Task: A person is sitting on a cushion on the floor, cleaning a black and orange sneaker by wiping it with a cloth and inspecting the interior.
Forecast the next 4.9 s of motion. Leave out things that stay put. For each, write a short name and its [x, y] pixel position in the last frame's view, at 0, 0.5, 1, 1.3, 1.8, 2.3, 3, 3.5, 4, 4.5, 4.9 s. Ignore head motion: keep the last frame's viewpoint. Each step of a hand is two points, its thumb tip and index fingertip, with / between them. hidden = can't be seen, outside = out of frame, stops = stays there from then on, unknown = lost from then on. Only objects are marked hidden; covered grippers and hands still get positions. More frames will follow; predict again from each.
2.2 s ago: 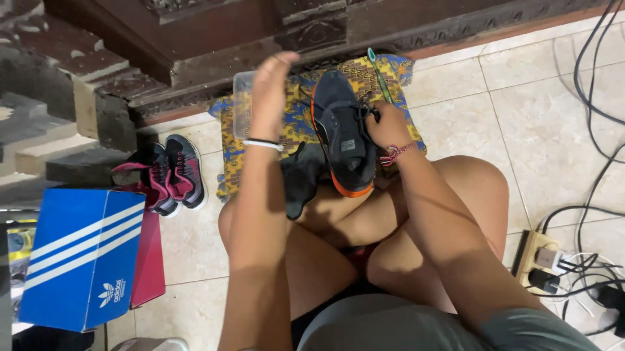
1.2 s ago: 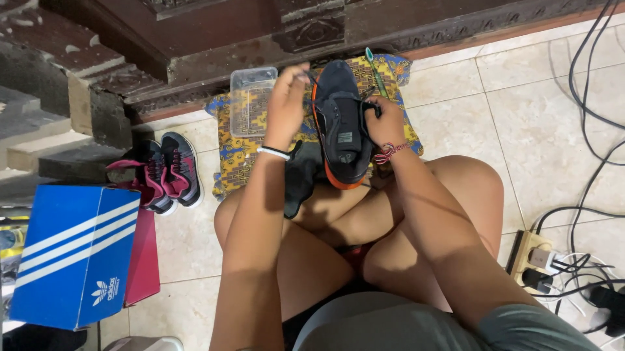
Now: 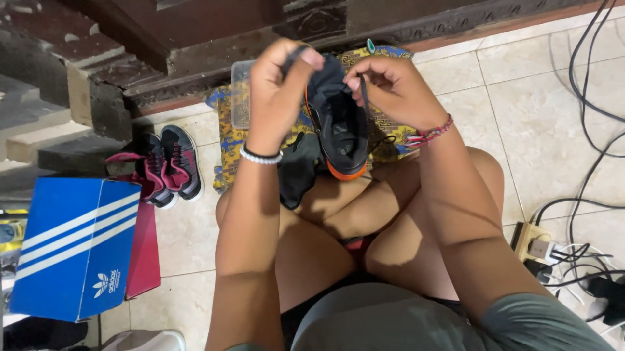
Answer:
black shoelace: [355, 88] [320, 104] [325, 108] [330, 102] [336, 84] [325, 94] [349, 88] [341, 94] [338, 92] [340, 100] [335, 100]
left hand: [313, 54]/[318, 65] [318, 83]/[325, 103] [326, 111]/[331, 137] [321, 87]/[334, 110] [319, 77]/[334, 70] [314, 92]/[326, 78] [345, 108]/[350, 61] [327, 104]/[333, 104] [333, 124]/[334, 122] [341, 116]/[344, 112] [338, 99]/[335, 97]
right hand: [352, 81]/[346, 86] [313, 123]/[314, 113] [327, 114]/[330, 114] [334, 102]/[332, 107] [364, 90]/[357, 83] [323, 114]/[331, 94] [344, 102]/[345, 78] [350, 100]/[347, 90] [387, 75]/[383, 71] [352, 114]/[350, 97] [355, 90]/[351, 87]

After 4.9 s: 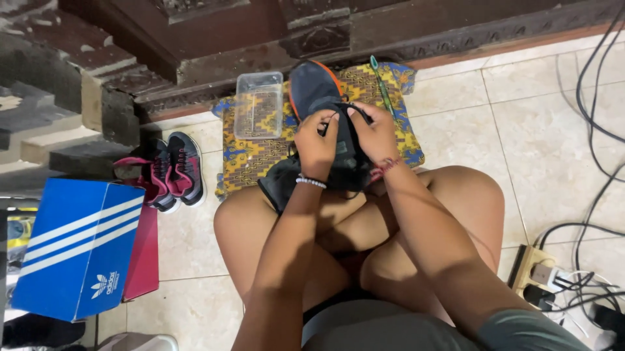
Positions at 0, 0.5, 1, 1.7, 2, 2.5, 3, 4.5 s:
black and orange sneaker: [328, 122] [324, 81] [325, 85] [323, 90] [321, 93] [318, 105] [329, 110] [331, 114]
black shoelace: [332, 115] [335, 89] hidden hidden hidden [332, 102] [347, 97] [345, 115]
left hand: [335, 114]/[333, 113] [345, 98]/[346, 98] [345, 116]/[350, 115] [343, 117]/[344, 118] [341, 114]/[342, 116] [330, 108]/[333, 111] [328, 125]/[303, 103] [331, 128]/[298, 106]
right hand: [353, 105]/[349, 103] [364, 104]/[359, 90] [364, 124]/[359, 115] [355, 125]/[351, 115] [355, 117]/[349, 109] [339, 108]/[338, 104] [373, 89]/[368, 91] [348, 123]/[347, 120]

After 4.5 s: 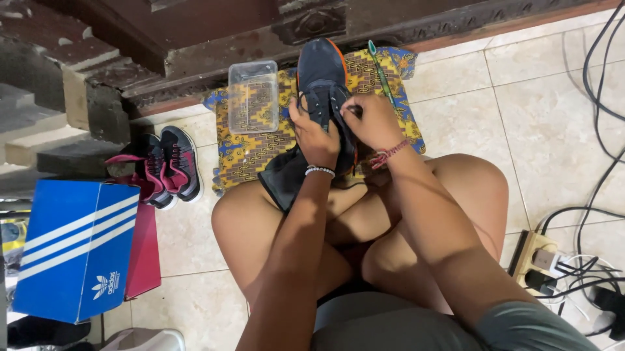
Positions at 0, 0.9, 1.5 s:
black shoelace: [342, 105] [345, 114] [348, 117]
left hand: [327, 120]/[292, 98] [321, 121]/[304, 92] [317, 112]/[306, 100]
right hand: [345, 114]/[343, 111] [351, 121]/[349, 119] [359, 119]/[353, 116]

